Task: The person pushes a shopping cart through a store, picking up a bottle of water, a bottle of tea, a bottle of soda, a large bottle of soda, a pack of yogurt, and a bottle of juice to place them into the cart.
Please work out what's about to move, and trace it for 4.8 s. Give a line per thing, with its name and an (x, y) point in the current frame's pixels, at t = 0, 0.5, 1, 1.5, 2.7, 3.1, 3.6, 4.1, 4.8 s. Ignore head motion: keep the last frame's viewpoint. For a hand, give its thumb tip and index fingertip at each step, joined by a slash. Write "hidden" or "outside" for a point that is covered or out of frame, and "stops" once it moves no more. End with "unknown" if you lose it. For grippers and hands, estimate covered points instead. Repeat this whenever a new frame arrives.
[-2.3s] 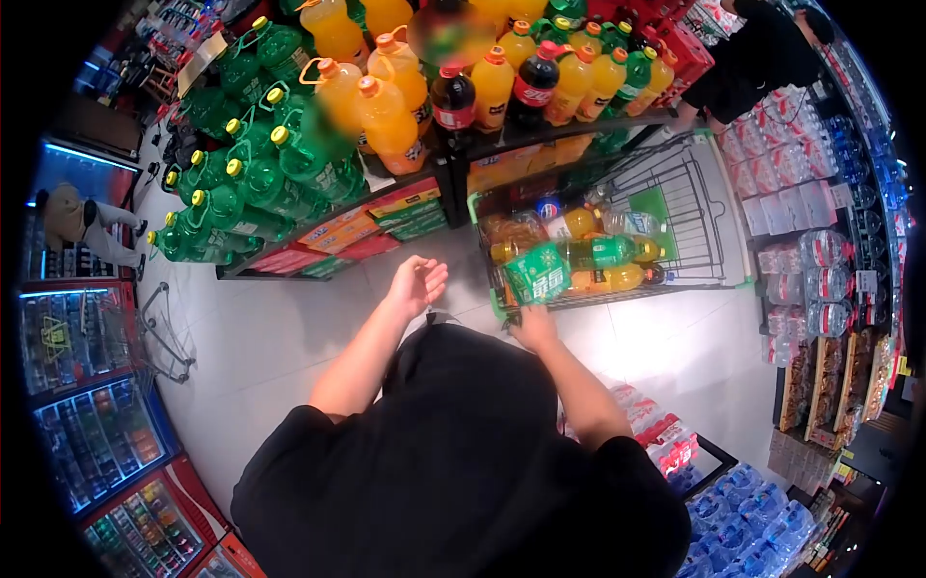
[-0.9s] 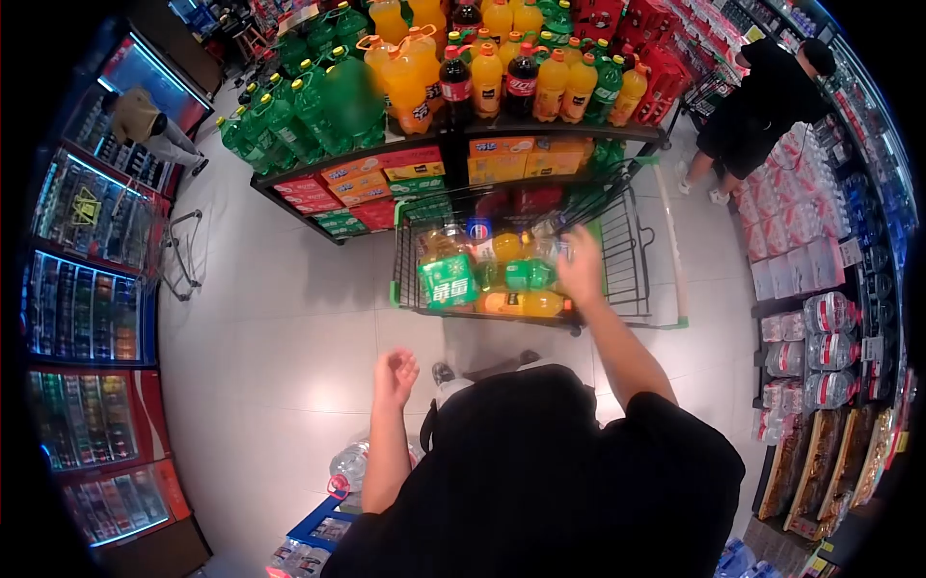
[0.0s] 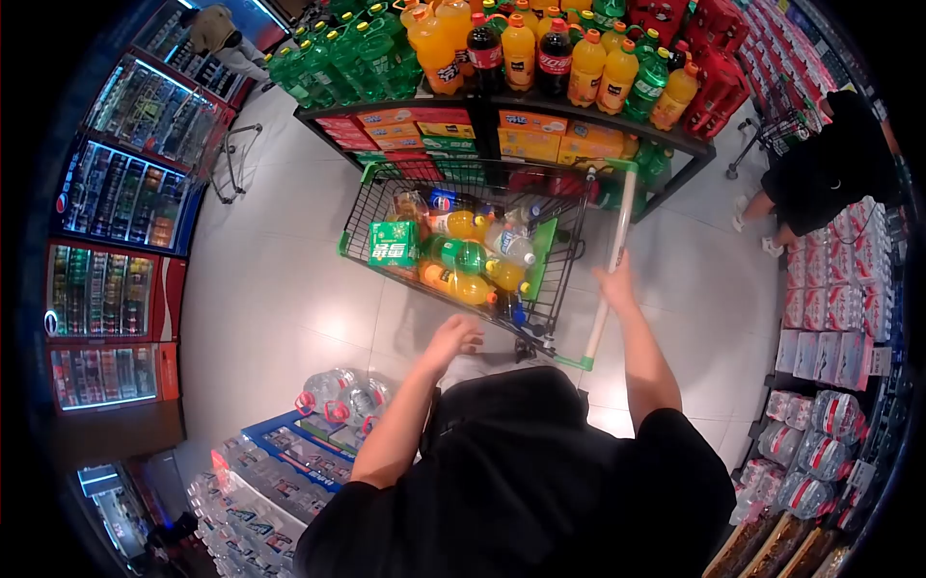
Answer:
wire shopping cart with green trim: (477, 257) (405, 253) (325, 241) (275, 239) (229, 198) (230, 173) (248, 142) (258, 114) (268, 87)
left hand: (468, 315)/(473, 314) (508, 338)/(493, 325) (379, 334)/(372, 333) (296, 330)/(289, 321) (219, 256)/(200, 270) (221, 226)/(212, 231) (232, 194)/(224, 197) (243, 154)/(235, 160) (257, 122)/(262, 118)
right hand: (594, 265)/(614, 243) (491, 279)/(504, 266) (407, 288)/(417, 284) (370, 254)/(357, 236) (243, 272)/(247, 266) (225, 243)/(231, 238) (239, 200)/(250, 196) (250, 163)/(260, 158) (270, 115)/(274, 108)

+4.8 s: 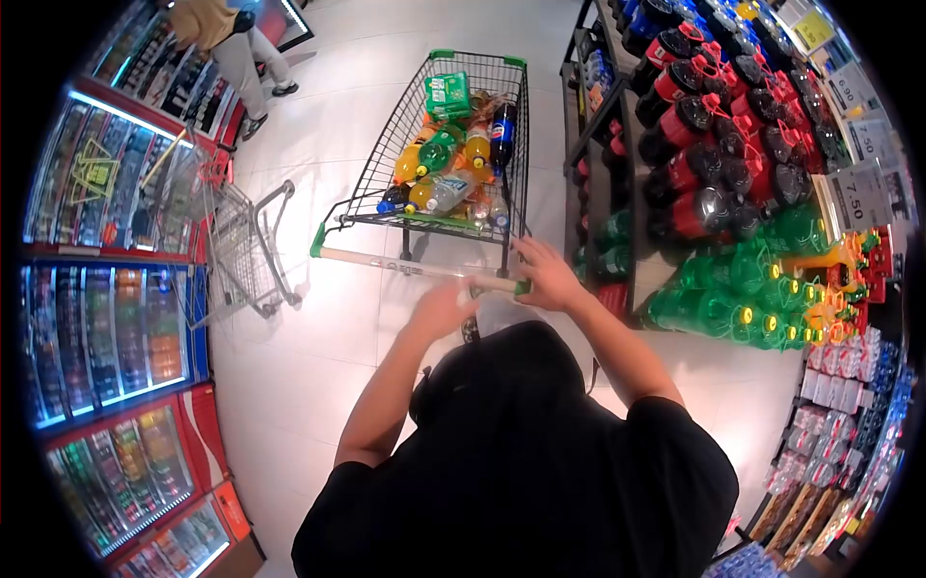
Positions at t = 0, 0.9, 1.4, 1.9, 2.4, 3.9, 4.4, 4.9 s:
wire shopping cart with green trim: (441, 162) (466, 81) (479, 50) (485, 23) outside outside outside outside
left hand: (472, 299)/(465, 269) (413, 131)/(398, 145) (433, 82)/(422, 93) (442, 42)/(432, 53) (442, 3)/(437, 10) outside outside outside
right hand: (522, 295)/(515, 266) (534, 157)/(532, 148) (544, 105)/(544, 97) (545, 58)/(546, 54) (538, 14)/(540, 11) outside outside outside

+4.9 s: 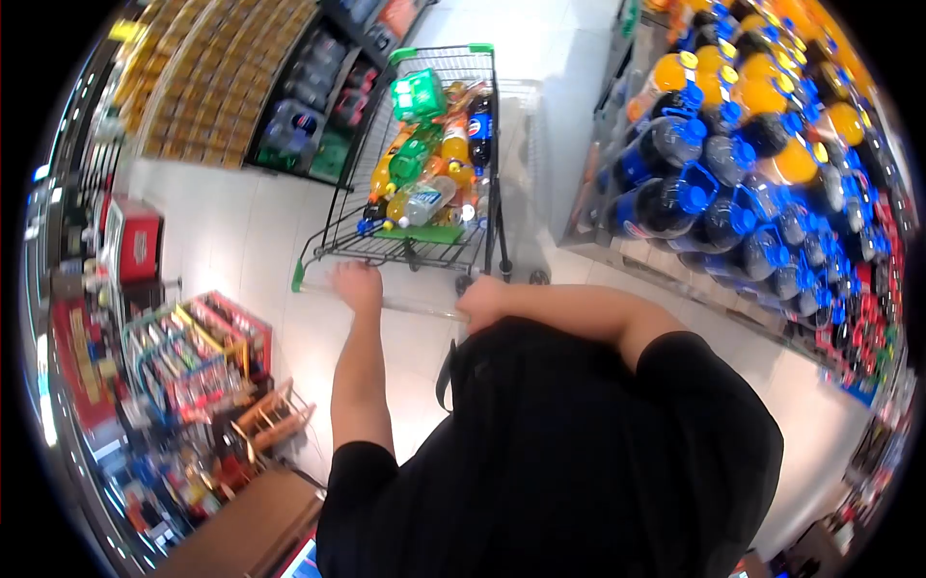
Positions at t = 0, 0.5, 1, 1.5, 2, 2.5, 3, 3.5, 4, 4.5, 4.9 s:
wire shopping cart with green trim: (422, 166) (432, 121) (454, 100) (471, 89) (462, 87) (448, 84) stops
large Pepsi bottle with blue carry handle: (663, 205) (663, 205) (663, 205) (656, 202) (645, 234) (598, 266) (515, 98) (445, 110) (395, 148) (458, 157) (460, 39)
left hand: (365, 264)/(359, 265) (370, 188)/(359, 195) (413, 199)/(380, 196) (440, 188)/(408, 186) (440, 196)/(406, 188) (529, 308)/(610, 161) (425, 153)/(517, 120) (304, 133)/(370, 77) (316, 239)/(341, 132) (340, 172)/(383, 79) (412, 79)/(405, 57)
right hand: (472, 326)/(470, 311) (450, 261)/(457, 254) (625, 236)/(660, 228) (690, 172)/(704, 176) (689, 202)/(678, 234) unknown

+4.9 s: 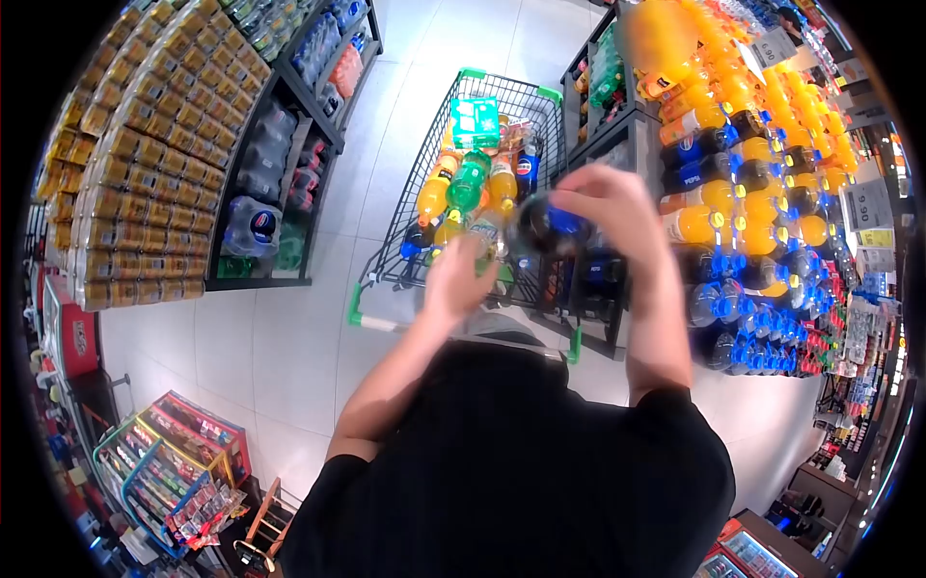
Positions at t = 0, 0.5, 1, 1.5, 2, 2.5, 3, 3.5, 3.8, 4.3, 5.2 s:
wire shopping cart with green trim: (470, 191) (483, 182) (491, 155) (501, 111) (499, 72) (503, 43) (505, 30) (499, 31) (496, 24) (484, 6) outside
large Pepsi bottle with blue carry handle: (547, 227) (532, 232) (527, 82) stops
left hand: (494, 263)/(482, 232) (410, 284)/(399, 293) (412, 232)/(395, 238) (427, 161)/(411, 170) (444, 88)/(434, 97) (452, 52)/(444, 60) (457, 34)/(444, 43) (438, 30)/(427, 41) (435, 22)/(425, 34) outside/(426, 10) outside
right hand: (561, 197)/(562, 188) (539, 246)/(549, 254) (557, 271)/(562, 268) (568, 202)/(572, 208) (569, 133)/(571, 138) (551, 85)/(556, 93) (550, 87)/(557, 76) (542, 77)/(541, 69) (539, 67)/(538, 61) (531, 39)/(532, 36) outside

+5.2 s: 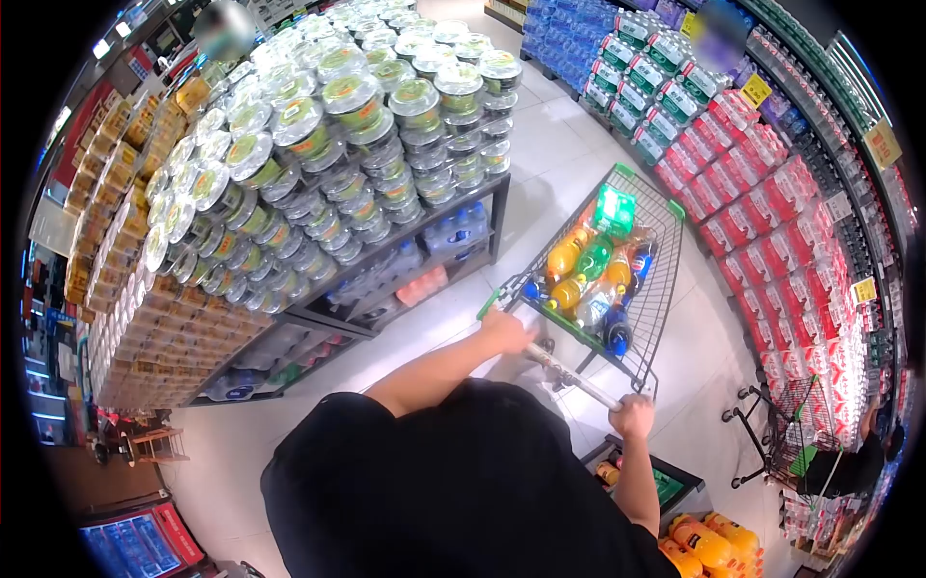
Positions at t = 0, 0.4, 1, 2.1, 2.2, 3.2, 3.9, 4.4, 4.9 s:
wire shopping cart with green trim: (600, 275) (608, 230) (592, 183) (538, 131) (532, 124) (503, 109) (500, 109) stops
three-pack of cups with green labels: hidden hidden (460, 71) (460, 71) (460, 71) (460, 71) (455, 67) (514, 44) (608, 64)
left hand: (531, 333)/(512, 336) (585, 304)/(558, 306) (594, 259)/(576, 255) (556, 187)/(556, 186) (554, 177)/(549, 174) (556, 76)/(553, 63) (505, 74)/(497, 52) (554, 56)/(556, 29) (617, 51)/(583, 23)
right hand: (620, 401)/(622, 404) (672, 334)/(675, 333) (671, 260)/(695, 240) (640, 173)/(647, 152) (631, 155)/(640, 136) (602, 117)/(596, 103) (601, 115)/(595, 102) (598, 116)/(594, 102) (655, 36)/(621, 37)

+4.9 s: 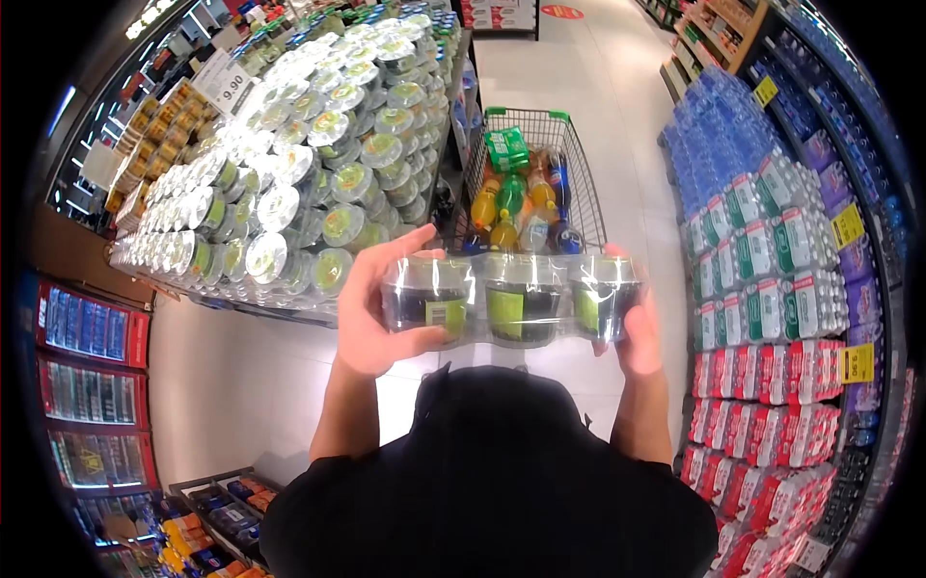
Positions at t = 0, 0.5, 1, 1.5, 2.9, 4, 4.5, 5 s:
wire shopping cart with green trim: (528, 195) (528, 195) (528, 195) (528, 195) (552, 132) (573, 73) (577, 57) (578, 47)
three-pack of cups with green labels: (517, 298) (515, 288) (513, 293) (514, 233) (570, 107) stops
left hand: (443, 329)/(416, 237) (447, 291)/(435, 228) (432, 268)/(453, 259) (457, 220)/(442, 211) (488, 166)/(488, 164) (532, 77)/(525, 72) (534, 53)/(524, 42) (532, 33)/(522, 23)
right hand: (639, 305)/(612, 244) (617, 281)/(595, 261) (566, 309)/(579, 225) (566, 218)/(544, 220) (601, 172)/(601, 166) (570, 89)/(582, 86) (545, 56)/(559, 60) (560, 42)/(565, 44)

